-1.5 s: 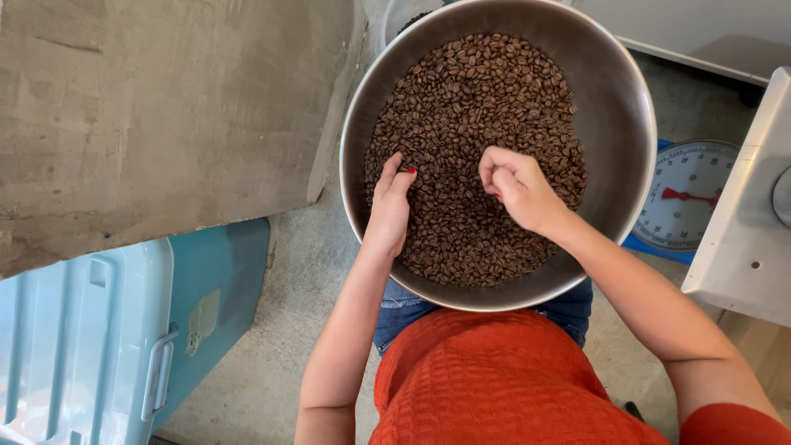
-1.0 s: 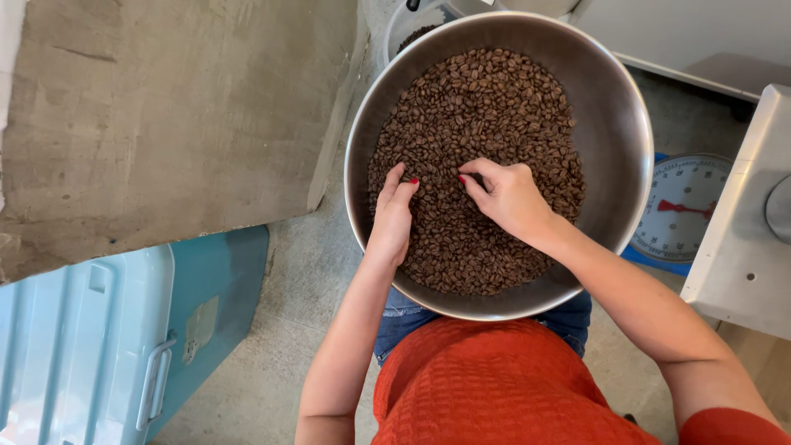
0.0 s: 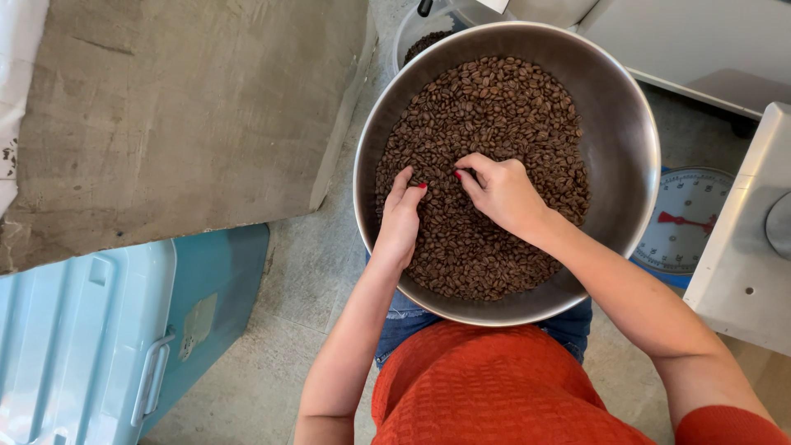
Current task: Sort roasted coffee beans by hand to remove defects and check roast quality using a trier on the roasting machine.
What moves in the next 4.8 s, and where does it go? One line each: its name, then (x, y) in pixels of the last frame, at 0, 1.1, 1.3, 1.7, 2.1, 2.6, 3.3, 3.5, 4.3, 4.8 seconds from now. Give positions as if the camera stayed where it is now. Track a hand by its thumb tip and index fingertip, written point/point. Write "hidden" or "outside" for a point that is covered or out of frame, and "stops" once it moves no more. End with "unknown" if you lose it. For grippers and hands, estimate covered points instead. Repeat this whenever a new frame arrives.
right hand: (467, 172)/(458, 168) (513, 228)/(509, 225) (510, 235)/(502, 232) (500, 243)/(493, 235) (508, 239)/(505, 242) (488, 247)/(478, 242) (511, 260)/(501, 276) (499, 278)/(489, 283) (508, 255)/(501, 270) (447, 247)/(434, 239)

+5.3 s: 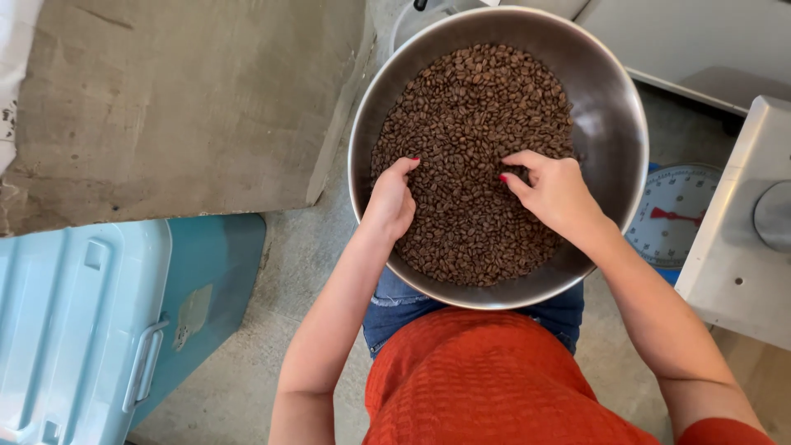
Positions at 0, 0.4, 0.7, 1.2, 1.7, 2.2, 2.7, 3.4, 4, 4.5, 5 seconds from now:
left hand: (431, 147)/(411, 147) (442, 132)/(414, 145) (439, 130)/(412, 146) (432, 131)/(409, 148) (427, 140)/(409, 153) unknown
right hand: (511, 176)/(505, 166) (472, 141)/(464, 134) (468, 146)/(461, 140) (464, 144)/(457, 142) (514, 135)/(506, 141) (461, 136)/(453, 132) (524, 122)/(510, 130) (509, 124)/(500, 135) (479, 152)/(471, 146) (511, 158)/(501, 166) (525, 160)/(509, 156)

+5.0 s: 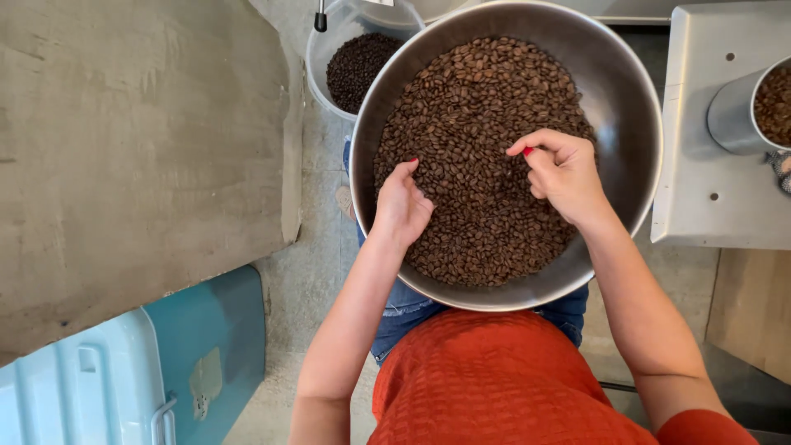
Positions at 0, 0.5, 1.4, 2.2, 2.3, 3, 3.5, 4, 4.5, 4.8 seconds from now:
large steel bowl of roasted coffee beans: (506, 155) (504, 156) (533, 178) (557, 203) (555, 202) (565, 204) (574, 206) (565, 201) stops
left hand: (428, 145)/(419, 148) (422, 156)/(420, 152) (452, 165)/(439, 168) (478, 183)/(488, 174) (478, 182)/(487, 174) (492, 179)/(473, 149) (520, 157)/(514, 164) (490, 162)/(496, 173) (482, 169)/(492, 175) (482, 170)/(494, 175)
right hand: (528, 153)/(511, 150) (495, 175)/(483, 173) (480, 217)/(469, 208) outside outside (682, 184)/(679, 178) (586, 178)/(569, 183) (535, 240)/(523, 219) (560, 163)/(559, 148) (554, 156)/(550, 149)

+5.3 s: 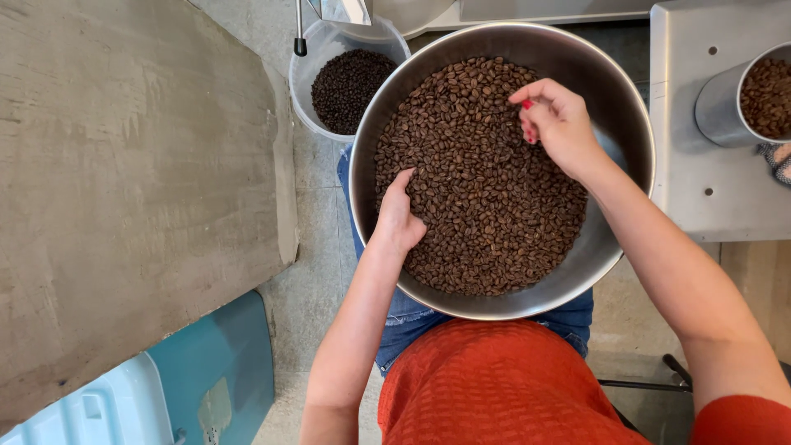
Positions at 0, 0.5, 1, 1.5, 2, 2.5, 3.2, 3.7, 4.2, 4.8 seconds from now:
right hand: (519, 109)/(511, 106) (491, 125)/(482, 116) (509, 119)/(493, 117) (488, 117)/(476, 110) (484, 121)/(477, 119) (494, 115)/(491, 115) (485, 148)/(469, 147) (474, 154)/(466, 151) (453, 163)/(437, 164) (455, 156)/(441, 168)

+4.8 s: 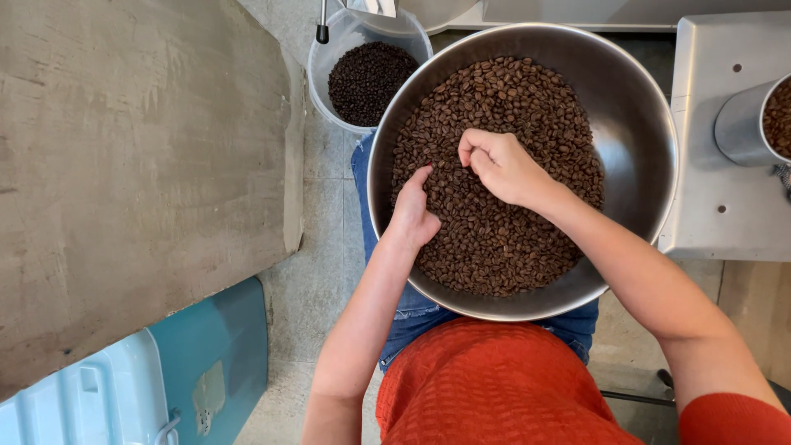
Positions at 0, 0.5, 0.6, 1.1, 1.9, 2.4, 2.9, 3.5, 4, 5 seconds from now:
right hand: (476, 154)/(460, 166) (457, 162)/(446, 160) (478, 157)/(467, 163) (518, 238)/(505, 237) (523, 235)/(517, 245) (481, 239)/(469, 237) (480, 233)/(472, 232) (455, 244)/(445, 240) (520, 236)/(506, 250) (511, 185)/(503, 183)

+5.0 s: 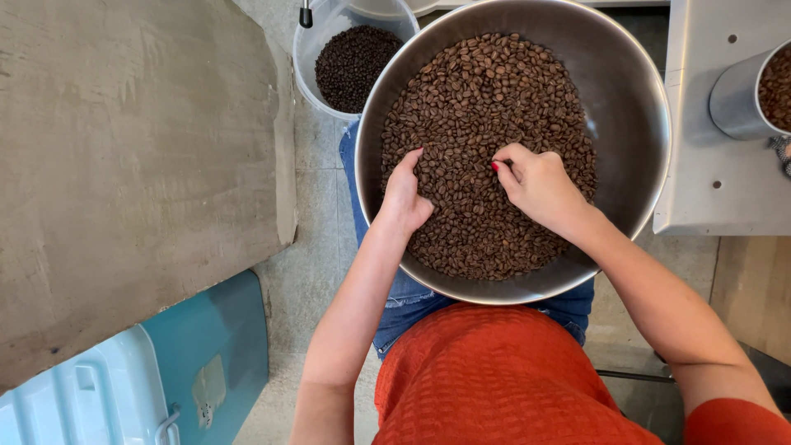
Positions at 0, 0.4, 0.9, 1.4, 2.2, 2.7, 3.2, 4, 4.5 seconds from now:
left hand: (426, 147)/(442, 149) (427, 147)/(443, 149) (428, 145)/(442, 150) (430, 143)/(446, 149) (430, 140)/(452, 146) (429, 140)/(452, 143) (433, 141)/(450, 146) (432, 146)/(449, 130) (428, 148)/(438, 135)
right hand: (503, 166)/(494, 165) (497, 179)/(479, 184) (473, 178)/(465, 179) (478, 174)/(464, 184) (468, 177)/(453, 190) (448, 182)/(437, 182) (476, 159)/(462, 165) (508, 184)/(492, 175) (509, 160)/(503, 157)

